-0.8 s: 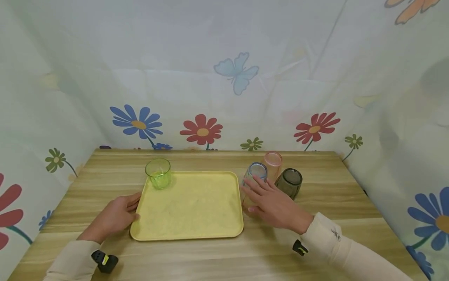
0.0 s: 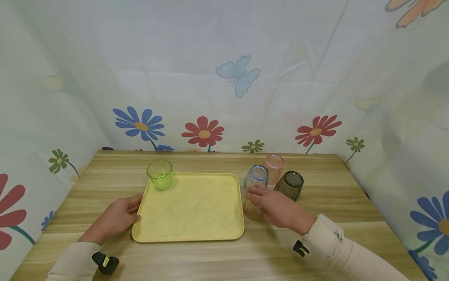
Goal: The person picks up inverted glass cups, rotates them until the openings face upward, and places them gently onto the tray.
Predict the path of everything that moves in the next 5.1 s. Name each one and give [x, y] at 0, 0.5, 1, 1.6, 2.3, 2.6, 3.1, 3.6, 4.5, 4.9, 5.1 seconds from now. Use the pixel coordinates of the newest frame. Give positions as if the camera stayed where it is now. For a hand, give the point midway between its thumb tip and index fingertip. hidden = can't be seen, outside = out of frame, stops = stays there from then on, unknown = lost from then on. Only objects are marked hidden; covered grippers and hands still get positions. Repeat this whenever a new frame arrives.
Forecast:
orange translucent glass cup: [254, 207] [254, 206] [254, 202] [253, 199] [253, 195] [251, 192] [247, 190] [243, 187] [228, 186] [219, 186] [214, 186]
right hand: [249, 199] [250, 198] [251, 195] [251, 191] [250, 187] [248, 185] [244, 181] [239, 179] [224, 178] [214, 179] [210, 178]

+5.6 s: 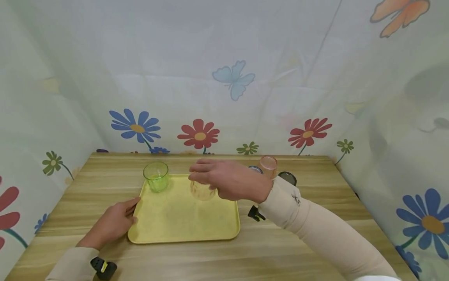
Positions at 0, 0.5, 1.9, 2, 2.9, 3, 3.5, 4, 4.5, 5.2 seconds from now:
orange translucent glass cup: [203, 187] [198, 186] [186, 184] [185, 183] [178, 183] [179, 180] [178, 174] [183, 171] [180, 169] [181, 168]
left hand: [137, 205] [137, 205] [161, 197] [167, 194] [174, 182] [172, 182] [169, 176] [173, 174] [176, 170] [176, 167]
right hand: [199, 179] [194, 179] [186, 174] [186, 174] [183, 174] [183, 173] [184, 168] [190, 167] [185, 175] [185, 168]

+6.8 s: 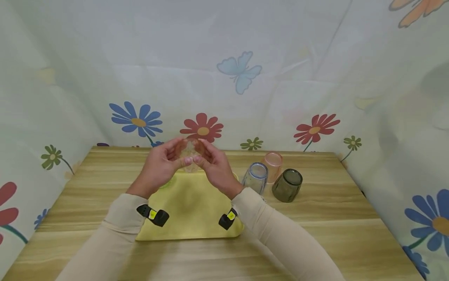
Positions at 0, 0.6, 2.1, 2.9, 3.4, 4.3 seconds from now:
orange translucent glass cup: [190, 156] [190, 158] [191, 169] [190, 171] stops
left hand: [184, 147] [184, 150] [186, 161] [186, 164] [184, 164] [197, 172]
right hand: [191, 149] [192, 151] [194, 160] [193, 162] [192, 163] [194, 170]

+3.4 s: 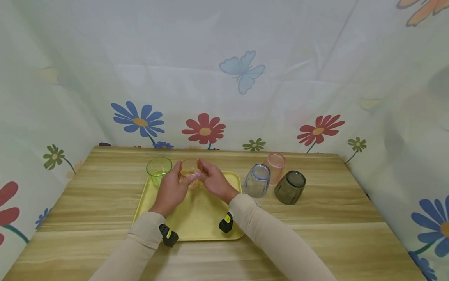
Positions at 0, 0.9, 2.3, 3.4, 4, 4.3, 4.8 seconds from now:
left hand: [186, 165] [198, 173] [168, 202] [152, 207] [146, 211] stops
right hand: [194, 163] [196, 170] [221, 187] [243, 182] [244, 177] [247, 176] [248, 176]

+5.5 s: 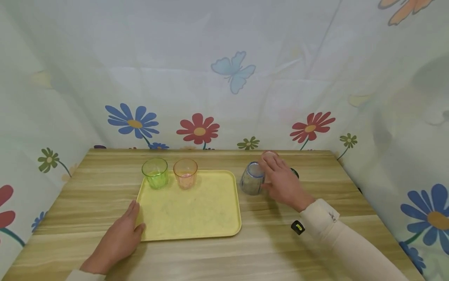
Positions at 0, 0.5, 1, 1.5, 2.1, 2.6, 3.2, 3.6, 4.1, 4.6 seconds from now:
dark smoky glass cup: [290, 178] [290, 178] [282, 186] [284, 185] [283, 182] [275, 180] [259, 180] [252, 181] [245, 182] [230, 184]
right hand: [255, 172] [273, 174] [273, 176] [274, 174] [272, 171] [265, 165] [252, 167] [246, 168] [238, 168] [227, 169]

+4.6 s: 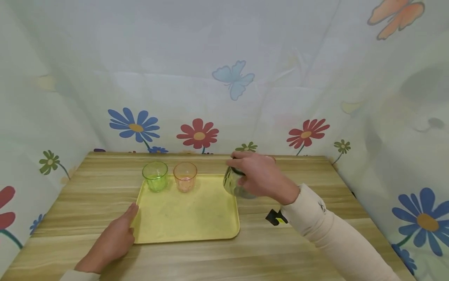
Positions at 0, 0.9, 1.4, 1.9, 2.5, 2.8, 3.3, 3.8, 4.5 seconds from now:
dark smoky glass cup: [236, 180] [224, 179] [221, 179] [216, 180] [209, 182] [207, 183] [204, 184] [200, 186] [193, 187]
left hand: [133, 214] [134, 214] [134, 214] [135, 214] [135, 215] [137, 215] [144, 214] [151, 210] [173, 191]
right hand: [227, 171] [216, 171] [212, 172] [208, 172] [200, 174] [198, 175] [196, 176] [192, 179] [186, 180]

